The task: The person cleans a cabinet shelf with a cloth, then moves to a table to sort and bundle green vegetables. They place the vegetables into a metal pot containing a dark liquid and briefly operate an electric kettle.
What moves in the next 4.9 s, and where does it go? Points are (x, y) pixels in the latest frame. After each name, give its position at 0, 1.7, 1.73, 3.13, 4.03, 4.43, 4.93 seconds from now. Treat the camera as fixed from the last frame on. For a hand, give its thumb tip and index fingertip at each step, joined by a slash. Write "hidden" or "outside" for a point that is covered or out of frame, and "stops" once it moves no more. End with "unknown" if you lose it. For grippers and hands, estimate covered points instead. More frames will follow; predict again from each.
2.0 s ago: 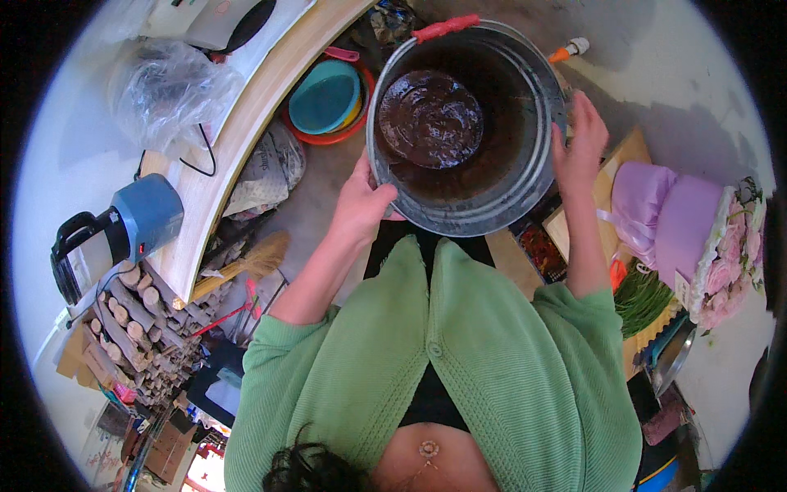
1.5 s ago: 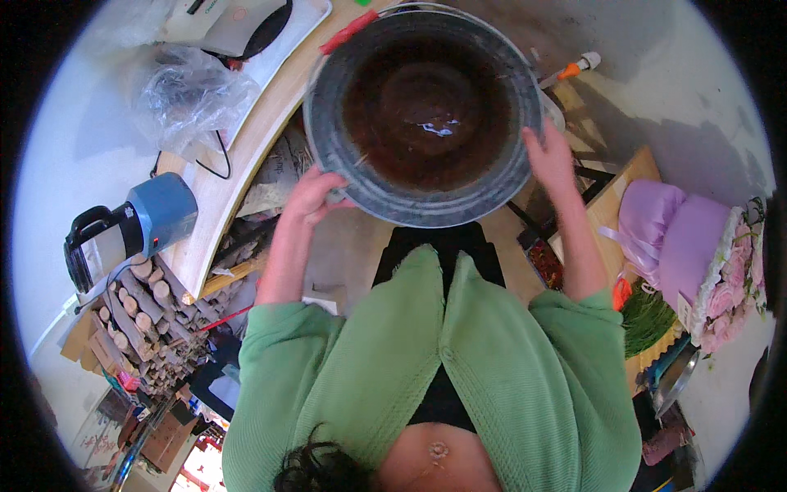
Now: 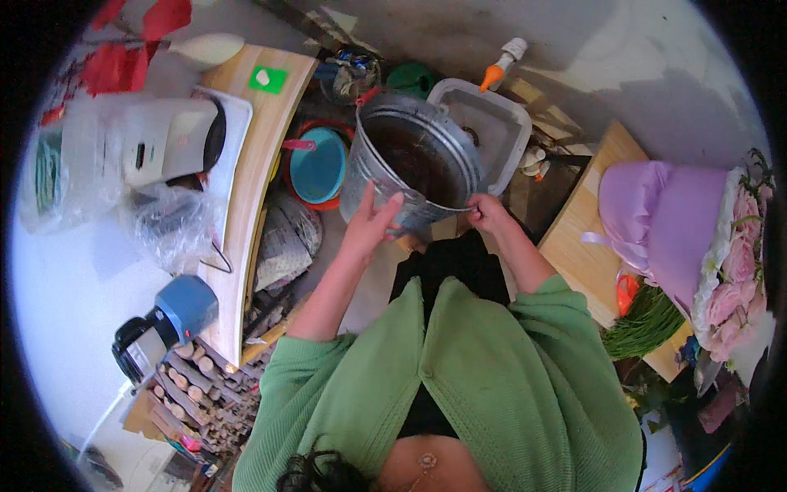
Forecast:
metal bucket with red handle grip: (412, 162) (437, 135) (439, 136) (487, 137) (468, 157) (392, 198) (386, 183)
left hand: (399, 205)/(369, 186) (404, 196)/(401, 195) (408, 199)/(405, 197) (452, 198)/(453, 194) (440, 209)/(437, 203) (348, 261)/(349, 248) (337, 256)/(339, 236)
right hand: (468, 201)/(473, 199) (505, 167)/(519, 151) (511, 156)/(530, 139) (514, 89)/(487, 67) (500, 104)/(523, 76) (469, 203)/(475, 200) (476, 201)/(478, 191)

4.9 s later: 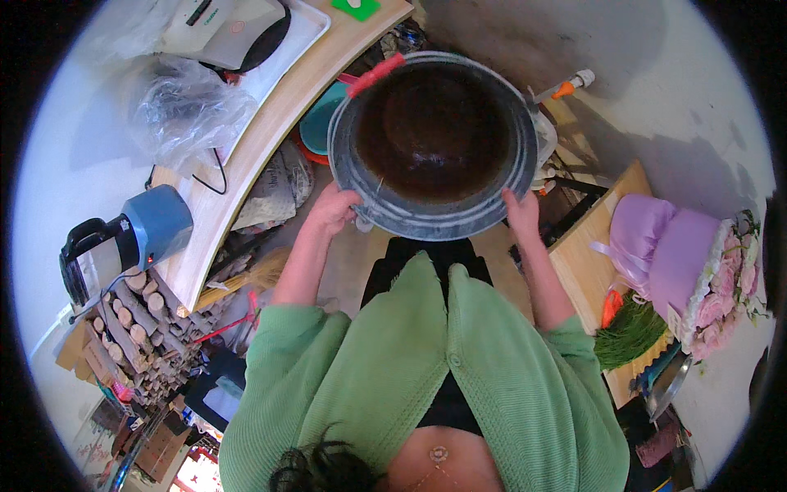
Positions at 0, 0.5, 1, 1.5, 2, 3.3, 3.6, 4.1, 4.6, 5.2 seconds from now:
metal bucket with red handle grip: (433, 145) (438, 143) (456, 159) (468, 160) (473, 160) (449, 161) (466, 211) (476, 304) (481, 381) (470, 352)
left hand: (362, 202)/(367, 183) (365, 193)/(368, 183) (411, 199)/(412, 197) (420, 138)/(414, 140) (405, 164)/(405, 162) (378, 172)/(383, 166) (394, 199)/(395, 196) (440, 281)/(440, 277) (465, 348)/(473, 329) (453, 330)/(454, 320)
right hand: (508, 189)/(510, 182) (513, 179)/(513, 170) (437, 238)/(438, 216) (490, 158)/(495, 162) (501, 146)/(503, 156) (409, 240)/(433, 213) (443, 289)/(451, 280) (460, 337)/(456, 332) (472, 421)/(476, 415) (467, 348)/(468, 349)

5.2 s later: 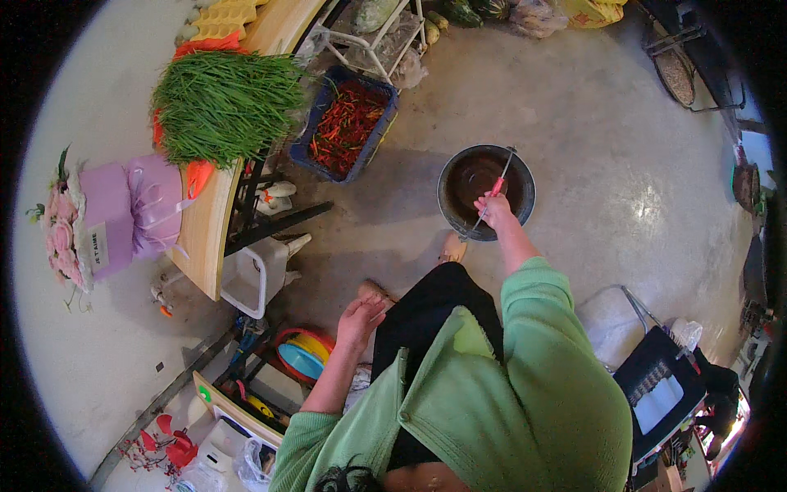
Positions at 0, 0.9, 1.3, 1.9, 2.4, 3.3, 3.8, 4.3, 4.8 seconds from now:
metal bucket with red handle grip: (486, 192) (459, 184) stops
bunch of green chives: (229, 106) (229, 106) (229, 106) (227, 101) (212, 120) (204, 94) (182, 72) (152, 74) (170, 74)
orange plastic bag: (194, 172) (194, 172) (194, 172) (194, 172) (194, 172) (155, 141) (168, 110) (159, 100) (191, 113)
left hand: (370, 303)/(372, 292) (339, 244)/(345, 230) (209, 181)/(211, 172) (210, 146)/(220, 144) (190, 143)/(213, 134) (163, 114)/(182, 114) (173, 72)/(162, 109) (146, 73)/(128, 101) (165, 70)/(142, 91)
right hand: (483, 196)/(486, 192) (517, 201)/(518, 192) (300, 52)/(296, 34) (203, 65)/(237, 42) (183, 119)/(207, 86) (193, 77)/(225, 59) unknown

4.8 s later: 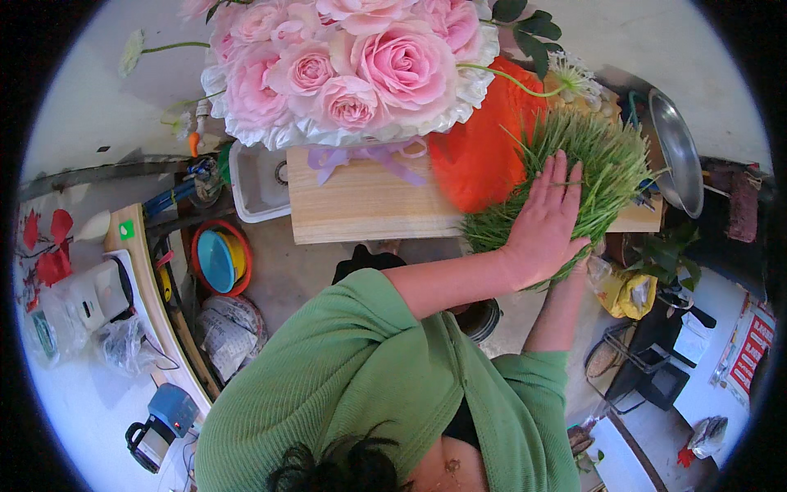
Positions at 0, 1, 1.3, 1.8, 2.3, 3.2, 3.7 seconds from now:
bunch of green chives: (572, 194) (601, 231) (580, 304) (485, 362) (483, 329) (438, 302) (480, 302)
left hand: (587, 239)/(570, 168) (598, 284)/(580, 212) (570, 345)/(568, 288) (495, 367)/(491, 343) (480, 333)/(480, 315) (432, 295)/(433, 274) (465, 317)/(469, 312)

